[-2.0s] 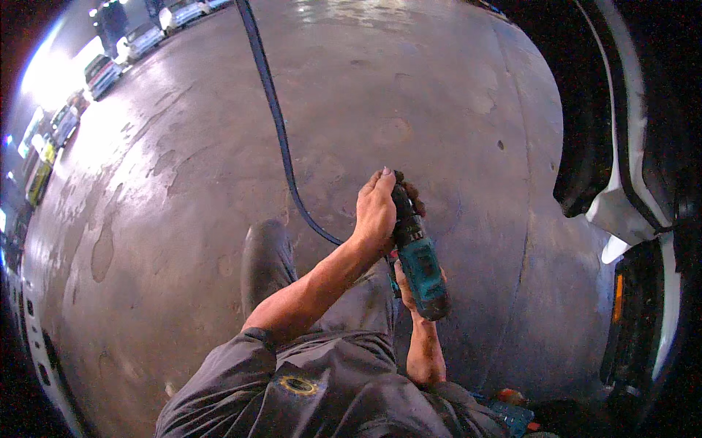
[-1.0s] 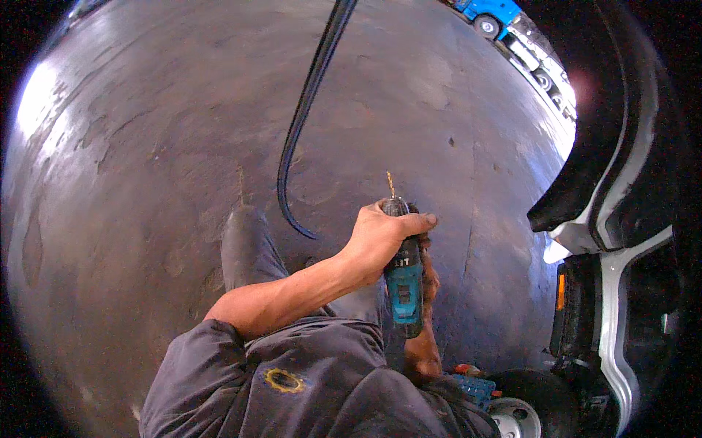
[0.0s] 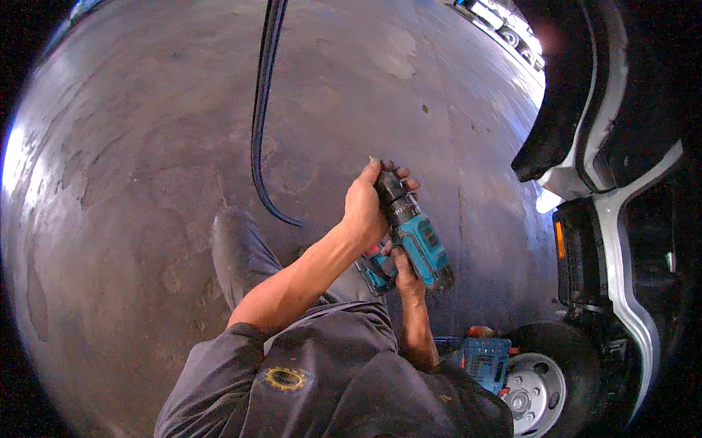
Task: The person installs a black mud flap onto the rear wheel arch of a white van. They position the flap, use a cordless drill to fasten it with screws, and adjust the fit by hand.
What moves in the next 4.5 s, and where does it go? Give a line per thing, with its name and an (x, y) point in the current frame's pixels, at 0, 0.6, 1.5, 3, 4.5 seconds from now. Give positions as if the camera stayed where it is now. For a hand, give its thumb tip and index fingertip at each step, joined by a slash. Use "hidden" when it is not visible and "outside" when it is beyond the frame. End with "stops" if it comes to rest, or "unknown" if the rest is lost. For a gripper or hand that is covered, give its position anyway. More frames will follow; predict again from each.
teal cordless drill: (415, 238) (427, 259) (426, 250) (430, 241) (439, 223)
gold twist drill bit: hidden hidden hidden (196, 245) (187, 311)
left hand: (374, 159)/(390, 168) (402, 167)/(413, 170) (385, 152)/(411, 164) (177, 249)/(197, 232) (218, 323)/(200, 324)
right hand: (393, 249)/(390, 243) (404, 268)/(399, 258) (388, 268)/(394, 246) (413, 258)/(412, 234) (432, 243)/(424, 219)

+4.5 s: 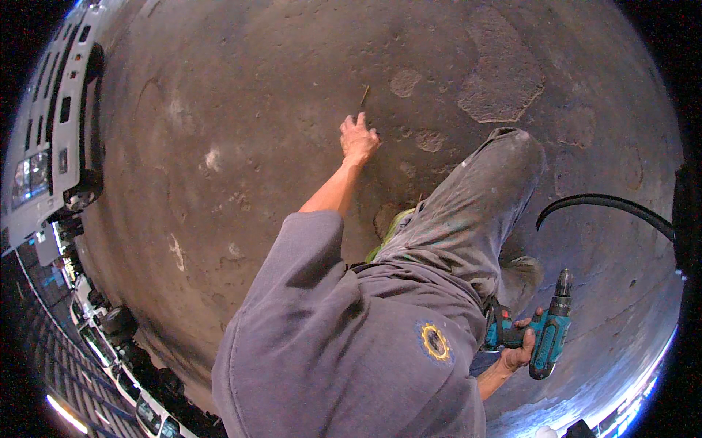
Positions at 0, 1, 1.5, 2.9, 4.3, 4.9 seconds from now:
teal cordless drill: (546, 332) (524, 359) (415, 420) (301, 256) (534, 356) (520, 220)
thin metal drill bit: hidden hidden hidden hidden (559, 247) (544, 136)
left hand: (374, 132)/(360, 113) (359, 92)/(357, 89) (495, 138)/(503, 134) (413, 305)/(411, 309) (562, 241)/(559, 245) (538, 114)/(542, 119)
right hand: (529, 330)/(548, 314) (511, 352)/(521, 338) (413, 371)/(422, 371) (319, 245)/(313, 245) (503, 354)/(542, 338) (496, 207)/(499, 201)

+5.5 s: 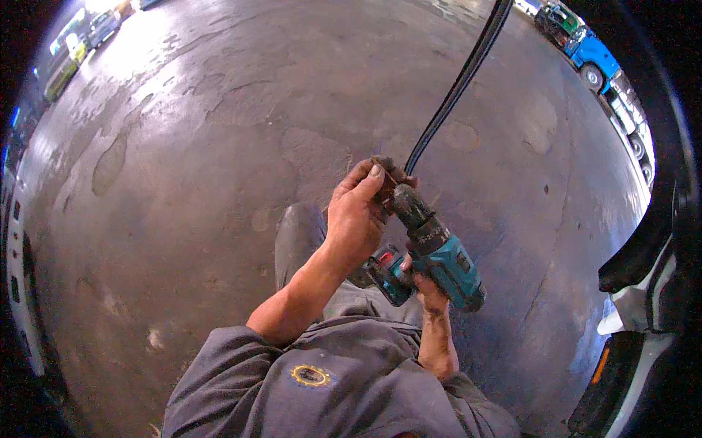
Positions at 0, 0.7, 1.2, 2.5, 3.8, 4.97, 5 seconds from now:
teal cordless drill: (439, 257) (435, 255) (414, 273) (424, 281) (433, 281) stops
thin metal drill bit: (389, 177) hidden hidden (387, 199) (390, 195) hidden hidden
left hand: (376, 167)/(386, 162) (380, 179)/(398, 176) (382, 192)/(393, 195) (381, 198)/(395, 193) (417, 204)/(409, 201) (394, 207)/(400, 206) (393, 207)/(400, 206)
right hand: (416, 276)/(413, 251) (410, 275)/(410, 254) (398, 279)/(426, 252) (400, 288)/(403, 272) (403, 292)/(411, 272) (404, 294)/(415, 287) (403, 295)/(415, 287)

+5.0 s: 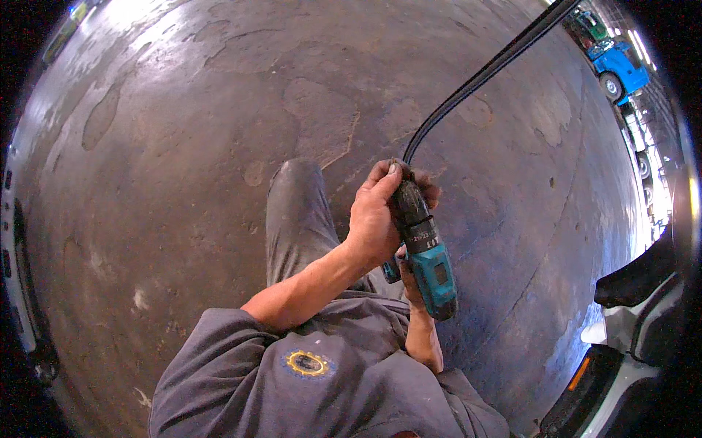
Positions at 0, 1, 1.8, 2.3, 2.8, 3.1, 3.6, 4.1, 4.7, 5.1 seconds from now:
teal cordless drill: (426, 257) (426, 258) (420, 258) (409, 258) (554, 237) hidden hidden hidden hidden hidden
thin metal drill bit: hidden (397, 165) (400, 170) (407, 181) (570, 104) hidden hidden hidden hidden hidden
left hand: (395, 168)/(403, 168) (439, 197)/(427, 194) (441, 194)/(434, 200) (437, 198)/(434, 212) (568, 171)/(557, 156) unknown
right hand: (393, 259)/(407, 253) (397, 258)/(418, 239) (423, 249)/(428, 236) (421, 256)/(429, 232) (529, 232)/(576, 198) unknown

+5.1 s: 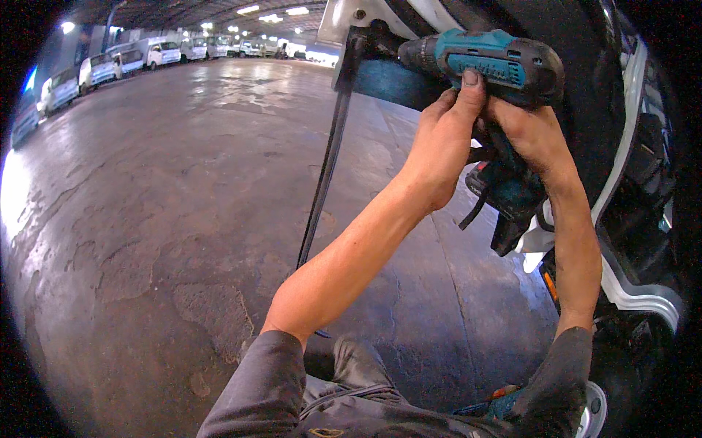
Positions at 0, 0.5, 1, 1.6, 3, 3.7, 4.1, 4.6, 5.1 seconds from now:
teal cordless drill: (485, 74) (490, 86) (470, 319) (408, 387) stops
long black rubber seal strip: (325, 181) (325, 181) (325, 181) (310, 210) (459, 165) (458, 154) (470, 156) (493, 236) (459, 180)
left hand: (464, 72)/(491, 88) (461, 89)/(481, 101) (410, 143)/(402, 117) (377, 117)/(369, 92) (356, 80)/(360, 57) (347, 64)/(364, 50) (356, 54)/(360, 41) (366, 47)/(355, 27) (374, 33)/(363, 18)
right hand: (481, 96)/(474, 90) (478, 113)/(472, 97) (456, 338)/(460, 321) (403, 396)/(419, 378) (448, 165)/(468, 139) (450, 154)/(461, 127) (462, 148)/(467, 123) (471, 115)/(475, 84) (425, 69)/(422, 44)

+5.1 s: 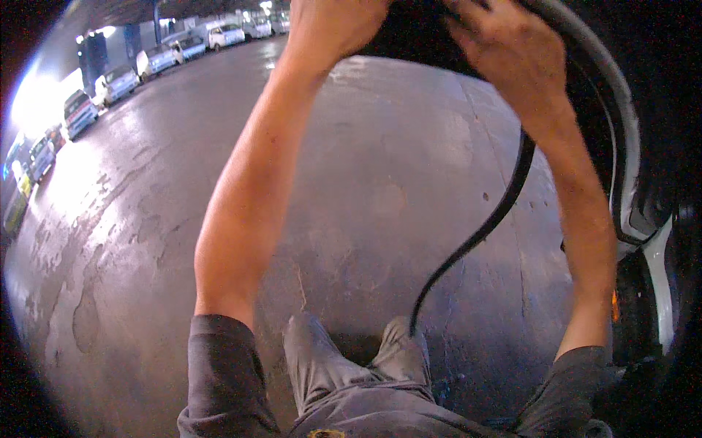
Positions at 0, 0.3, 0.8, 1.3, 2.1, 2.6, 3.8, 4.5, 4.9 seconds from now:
long black rubber seal strip: (521, 170) (537, 186) (527, 177) (482, 148) (466, 141) (461, 136) (447, 129) (446, 125) (459, 128)
left hand: outside outside outside (351, 25)/(331, 7) (385, 22)/(380, 16) (380, 20)/(386, 11) outside (392, 6)/(395, 1) outside/(367, 9)
right hand: (463, 23)/outside (470, 18)/outside (454, 7)/outside outside outside outside (432, 2)/outside (438, 6)/outside outside

